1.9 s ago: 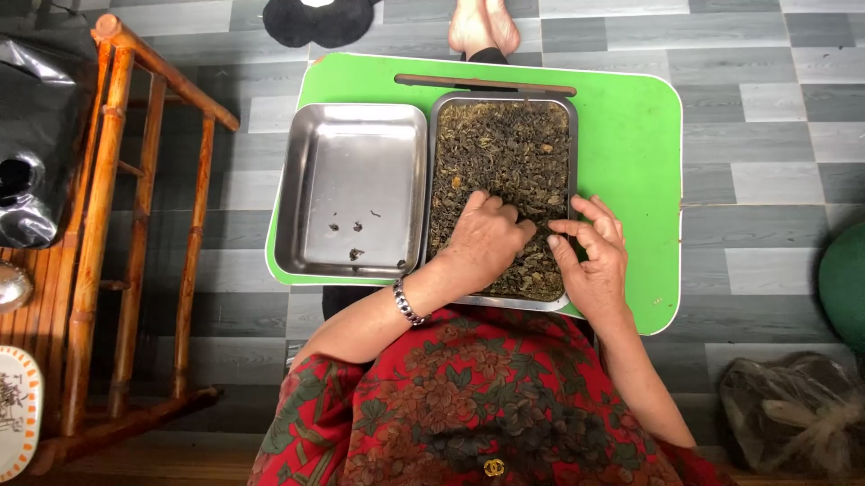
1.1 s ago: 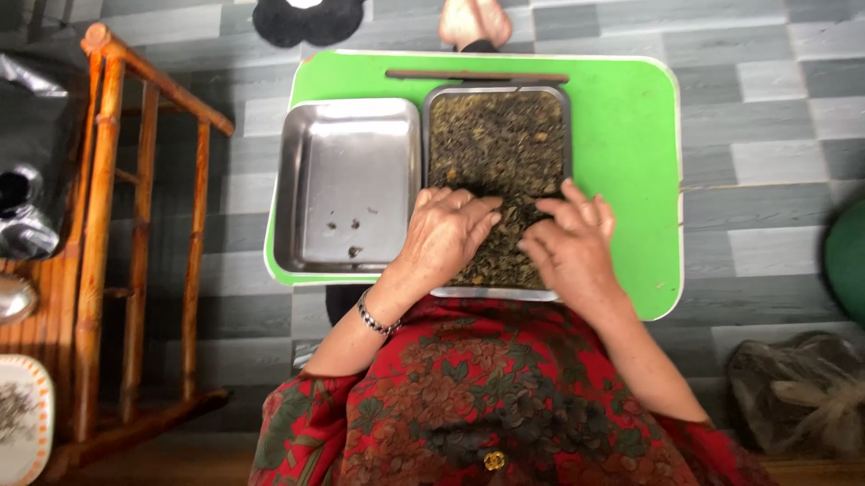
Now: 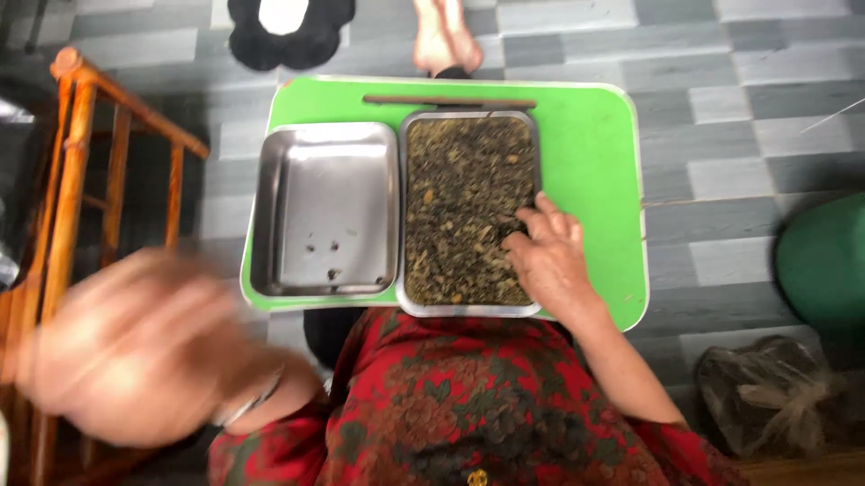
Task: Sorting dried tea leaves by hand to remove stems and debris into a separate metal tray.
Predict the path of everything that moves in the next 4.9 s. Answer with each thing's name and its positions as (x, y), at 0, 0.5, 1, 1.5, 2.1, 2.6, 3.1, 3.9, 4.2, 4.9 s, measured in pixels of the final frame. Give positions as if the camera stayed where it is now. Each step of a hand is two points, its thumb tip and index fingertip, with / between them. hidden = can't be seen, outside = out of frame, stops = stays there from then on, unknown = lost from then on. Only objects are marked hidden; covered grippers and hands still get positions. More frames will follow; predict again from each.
right hand: (514, 258)/(511, 248) (510, 258)/(510, 258) (523, 246)/(517, 239) (541, 235)/(531, 226) (553, 243)/(548, 235) (522, 264)/(513, 253) (532, 244)/(517, 245) (468, 276)/(469, 277) (471, 271)/(471, 265) (339, 249)/(340, 253)

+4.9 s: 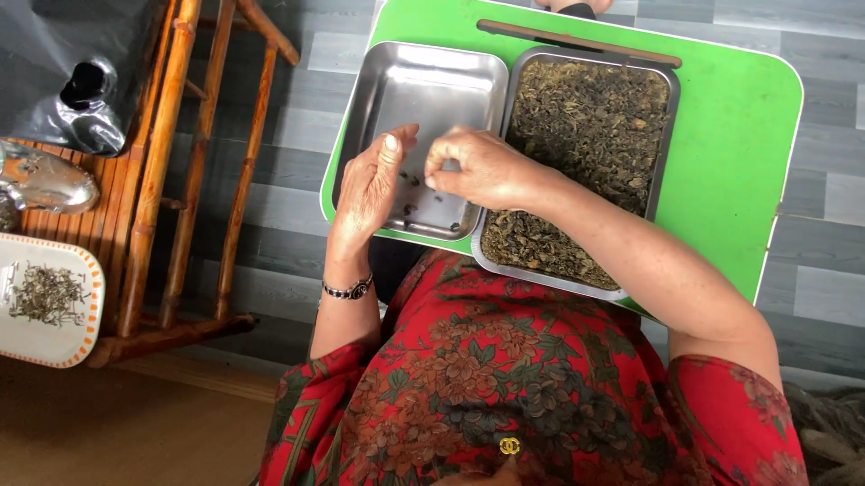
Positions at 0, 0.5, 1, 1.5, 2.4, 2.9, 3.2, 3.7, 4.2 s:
left hand: (393, 134)/(417, 128) (461, 186)/(459, 172) (538, 249)/(545, 240) (553, 270)/(577, 248) (569, 222)/(570, 214) (566, 202)/(574, 193) (559, 199)/(568, 188) (554, 191)/(568, 179) (561, 201)/(572, 186)
right hand: (439, 178)/(438, 183) (569, 207)/(568, 196) (606, 230)/(598, 215) (620, 245)/(613, 240) (624, 231)/(619, 225) (613, 227)/(611, 214) (581, 238)/(568, 224) (603, 231)/(597, 224) (574, 244)/(577, 236)

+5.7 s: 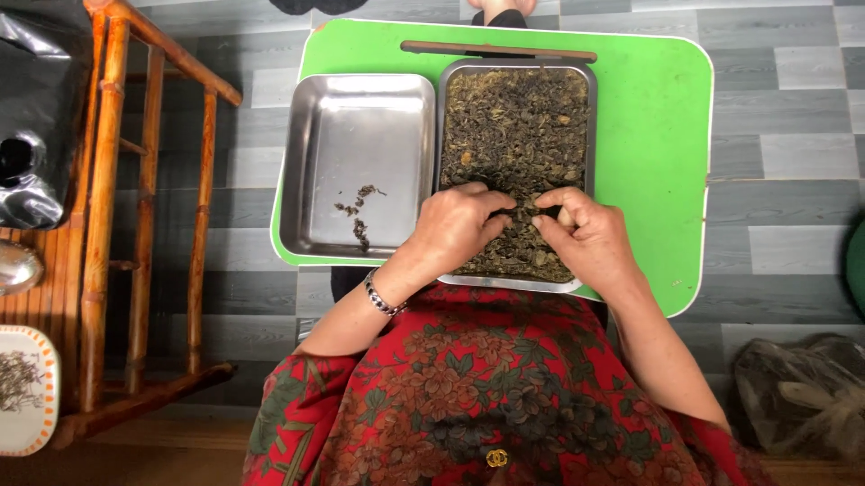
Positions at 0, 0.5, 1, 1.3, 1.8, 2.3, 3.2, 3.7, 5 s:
left hand: (501, 219)/(509, 206) (509, 218)/(513, 213) (498, 195)/(499, 198) (501, 207)/(506, 201) (505, 208)/(524, 197) (531, 243)/(542, 228) (528, 232)/(538, 234) (525, 224)/(526, 238) (526, 234)/(530, 241)
right hand: (542, 226)/(539, 207) (549, 227)/(540, 217) (532, 230)/(532, 219) (533, 235)/(531, 232) (542, 225)/(541, 220) (540, 227)/(541, 224) (534, 234)/(530, 223) (519, 246)/(527, 214) (536, 234)/(543, 231)

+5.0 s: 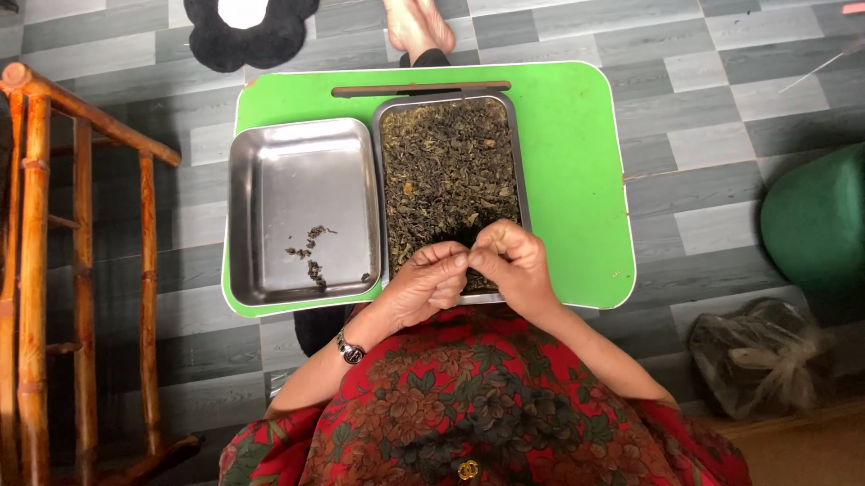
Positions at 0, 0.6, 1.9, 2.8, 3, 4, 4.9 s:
left hand: (464, 254)/(468, 260) (374, 210)/(385, 206) (403, 225)/(407, 218) (352, 218)/(357, 207) (289, 212)/(300, 207) (405, 225)/(407, 216) (414, 234)/(414, 215)
right hand: (471, 252)/(477, 248) (516, 207)/(506, 208) (471, 222)/(461, 224) (388, 228)/(382, 226) (324, 229)/(313, 227) (437, 225)/(424, 221) (444, 232)/(433, 217)

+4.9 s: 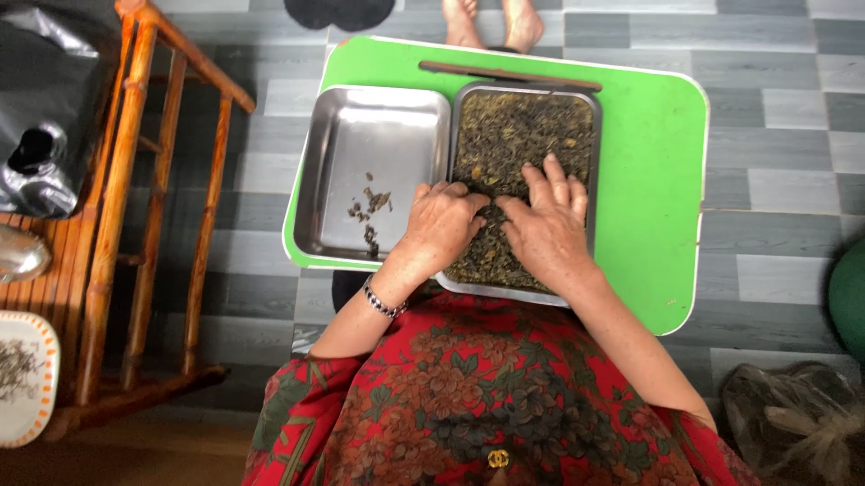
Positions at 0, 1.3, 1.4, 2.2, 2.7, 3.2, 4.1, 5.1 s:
left hand: (480, 219)/(484, 201) (505, 229)/(513, 203) (505, 229)/(513, 203) (510, 219)/(519, 197) (502, 210)/(516, 194) (478, 227)/(486, 203) (471, 240)/(480, 217) (476, 285)/(477, 286)
right hand: (511, 223)/(504, 206) (595, 206)/(617, 182) (699, 179)/(775, 155) outside (565, 237)/(566, 235) (525, 231)/(518, 213) (543, 213)/(545, 213) (517, 234)/(516, 226)

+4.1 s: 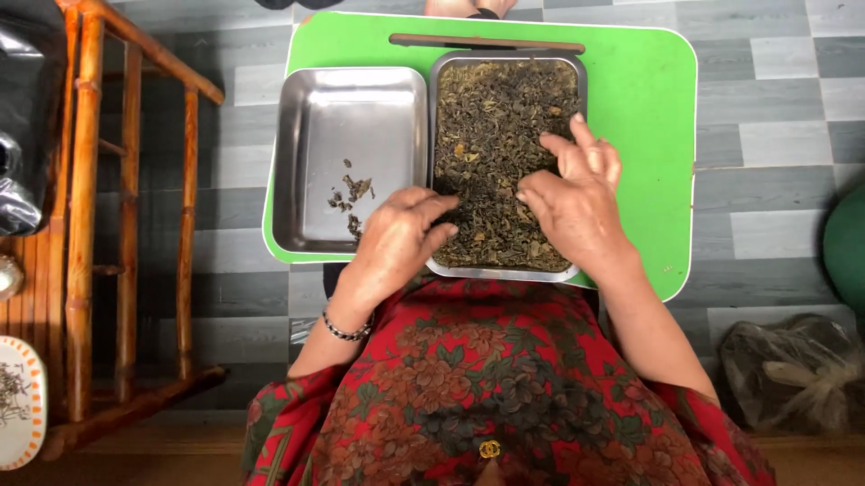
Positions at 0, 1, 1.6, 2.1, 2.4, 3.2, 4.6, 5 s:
small bunch of dried tea leaf pieces: hidden hidden (540, 188) (529, 184) (531, 195) (535, 220) (495, 190) (485, 192)
left hand: (450, 229)/(459, 204) (459, 274)/(460, 275) (464, 278)/(459, 275) (467, 274)/(456, 278) (469, 276)/(466, 265) (480, 204)/(487, 201) (425, 157)/(444, 130) (457, 165)/(497, 161)
right hand: (523, 194)/(526, 194) (500, 218)/(498, 210) (548, 189)/(538, 187) (537, 184)/(519, 179) (533, 187)/(524, 173) (544, 222)/(540, 208) (509, 191)/(498, 189) (505, 190)/(495, 179)

